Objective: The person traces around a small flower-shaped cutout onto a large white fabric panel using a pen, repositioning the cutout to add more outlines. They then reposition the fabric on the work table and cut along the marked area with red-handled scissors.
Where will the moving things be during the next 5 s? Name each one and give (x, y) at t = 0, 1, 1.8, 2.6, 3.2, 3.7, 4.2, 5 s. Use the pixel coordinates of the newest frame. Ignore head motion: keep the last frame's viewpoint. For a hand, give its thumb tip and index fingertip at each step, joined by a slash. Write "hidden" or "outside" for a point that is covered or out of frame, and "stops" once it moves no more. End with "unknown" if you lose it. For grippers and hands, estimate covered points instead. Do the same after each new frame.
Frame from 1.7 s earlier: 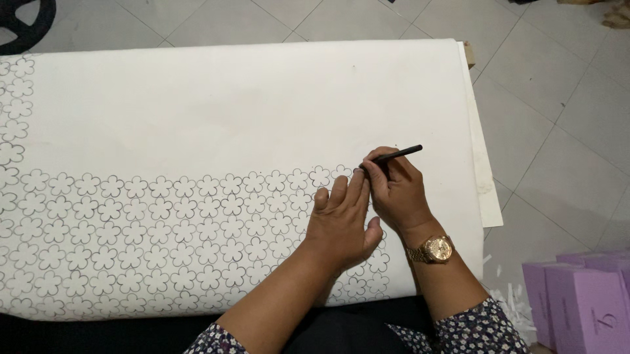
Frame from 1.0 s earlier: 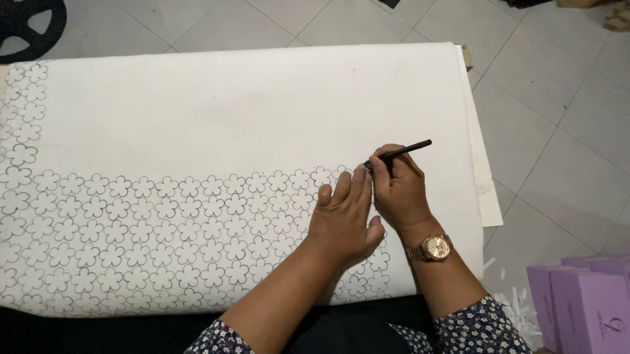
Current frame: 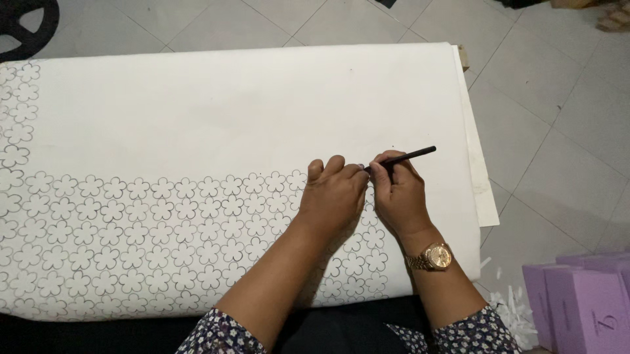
black pen: (402, 158) (401, 164) (406, 170) (399, 173) (394, 176) (397, 175) (396, 177) (388, 181)
left hand: (360, 189)/(361, 188) (360, 182)/(362, 186) (363, 179)/(365, 179) (360, 178)/(365, 177) (357, 179)/(364, 176) (358, 179)/(365, 177) (358, 181)/(364, 177) (352, 178)/(363, 177)
right hand: (374, 163)/(375, 164) (376, 169)/(379, 167) (379, 173)/(379, 173) (372, 179)/(374, 177) (369, 179)/(371, 173) (370, 177)/(371, 175) (368, 182)/(369, 176) (361, 183)/(363, 176)

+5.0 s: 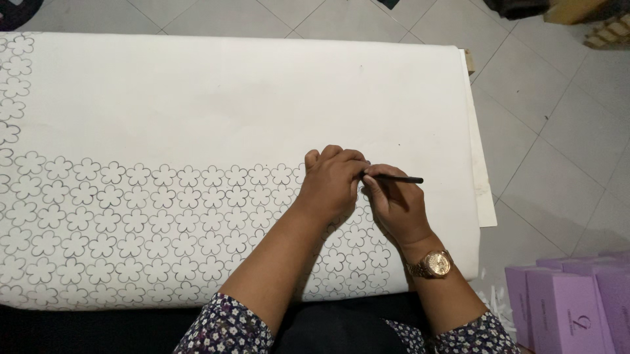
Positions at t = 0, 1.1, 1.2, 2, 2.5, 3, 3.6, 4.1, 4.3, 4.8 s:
black pen: (394, 178) (401, 156) (400, 157) (397, 156) (396, 157) (399, 156) (421, 153) (375, 187) (380, 192) (385, 186)
left hand: (358, 174)/(369, 174) (383, 219)/(359, 190) (383, 218)/(360, 188) (380, 219)/(360, 179) (379, 221)/(360, 186) (376, 221)/(361, 178) (377, 215)/(368, 170) (345, 214)/(347, 213) (322, 208)/(320, 197) (128, 228)/(60, 210)
right hand: (367, 179)/(369, 172) (371, 167)/(371, 164) (370, 168)/(371, 164) (370, 165)/(370, 164) (367, 165)/(367, 164) (370, 161)/(370, 160) (388, 155)/(389, 154) (373, 189)/(365, 172) (369, 188)/(373, 177) (375, 183)/(379, 172)

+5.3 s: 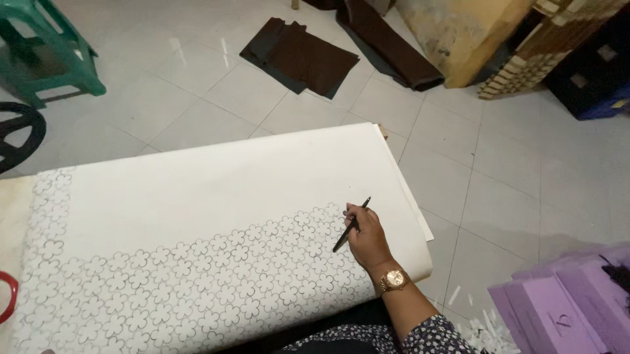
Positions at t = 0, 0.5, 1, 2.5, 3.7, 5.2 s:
black pen: (351, 225) (359, 211) (360, 198) (138, 259) (158, 240) (220, 208)
small purple flower cutout: hidden hidden hidden (189, 255) (34, 220) (34, 220)
large white fabric panel: (222, 241) (241, 235) (213, 225) (205, 218) (176, 207) (238, 209)
left hand: (88, 291)/(14, 323) (63, 338)/outside (100, 328)/(48, 339) (127, 263)/(140, 250) (84, 272)/(41, 267) outside
right hand: (353, 226)/(348, 214) (362, 214)/(354, 205) (359, 191)/(362, 188) (147, 269)/(123, 242) (153, 240)/(154, 237) (206, 219)/(223, 187)

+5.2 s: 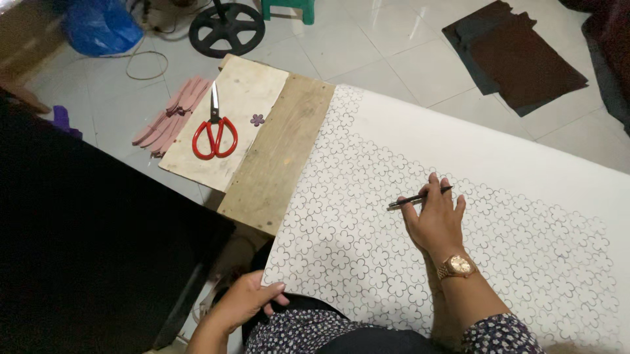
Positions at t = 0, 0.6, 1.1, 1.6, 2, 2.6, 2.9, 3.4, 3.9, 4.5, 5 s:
large white fabric panel: (458, 216) (441, 206) (439, 206) (439, 206) (440, 207) (445, 211) (447, 213) (454, 217) (459, 218) (467, 222) (466, 226)
left hand: (282, 286)/(286, 285) (271, 263)/(278, 250) (270, 260)/(276, 248) (275, 248)/(277, 247) (269, 251)/(265, 233) (294, 216)/(292, 208) (302, 198)/(297, 196) (308, 184)/(311, 170) (311, 159)/(318, 150) (345, 147)/(331, 125) (351, 157)/(331, 130)
right hand: (403, 201)/(434, 178) (395, 202)/(423, 180) (397, 202)/(425, 178) (397, 202)/(424, 178) (398, 202)/(421, 182) (401, 201)/(425, 180) (400, 200)/(424, 183) (404, 201)/(425, 182) (405, 199)/(422, 188) (407, 197)/(424, 188) (406, 200)/(427, 186)

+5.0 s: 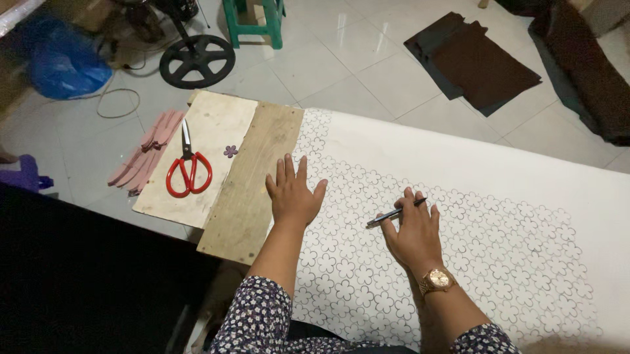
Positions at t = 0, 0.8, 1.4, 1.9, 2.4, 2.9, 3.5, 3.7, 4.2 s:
black pen: (397, 211) (321, 214) (243, 156) (232, 156) stops
large white fabric panel: (448, 230) (429, 218) (429, 218) (429, 218) (429, 218) (429, 218) (468, 239) (478, 246) (463, 250)
red-handled scissors: (188, 159) (188, 159) (188, 159) (188, 155) (186, 180) (334, 229) (540, 335) outside outside
left hand: (324, 182)/(302, 157) (300, 223)/(282, 188) (234, 163)/(231, 154) (195, 159)/(165, 153) (189, 192)/(174, 201) (325, 269)/(317, 249) (313, 198)/(270, 177) (320, 196)/(289, 185) (319, 154)/(315, 155)
right hand: (381, 218)/(400, 202) (316, 211)/(313, 199) (270, 199)/(269, 174) (273, 199)/(271, 185) (282, 204)/(283, 189) (325, 252)/(313, 243) (525, 313)/(512, 292) (574, 338)/(557, 314) outside

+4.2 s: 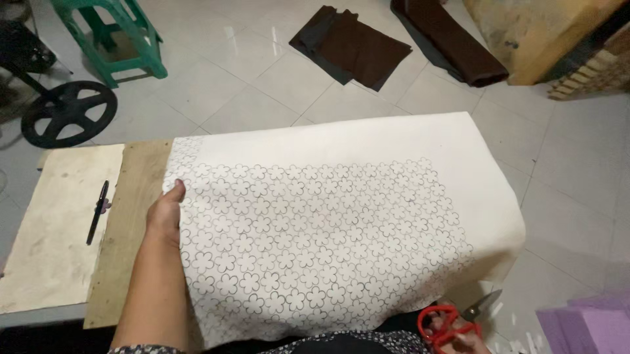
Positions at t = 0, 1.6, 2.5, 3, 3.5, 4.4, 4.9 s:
large white fabric panel: (340, 221) (322, 216) (353, 201) (350, 187) (379, 183) (377, 208) (394, 205)
red-handled scissors: (463, 318) (550, 230) hidden hidden hidden (510, 227) (557, 216)
left hand: (181, 180)/(184, 181) (252, 310)/(256, 298) (245, 280)/(239, 266) (286, 239)/(273, 213) (322, 254)/(313, 242) (247, 212)/(250, 202) (299, 233)/(301, 220)
right hand: (457, 305)/(439, 287) (534, 239)/(534, 226) unknown

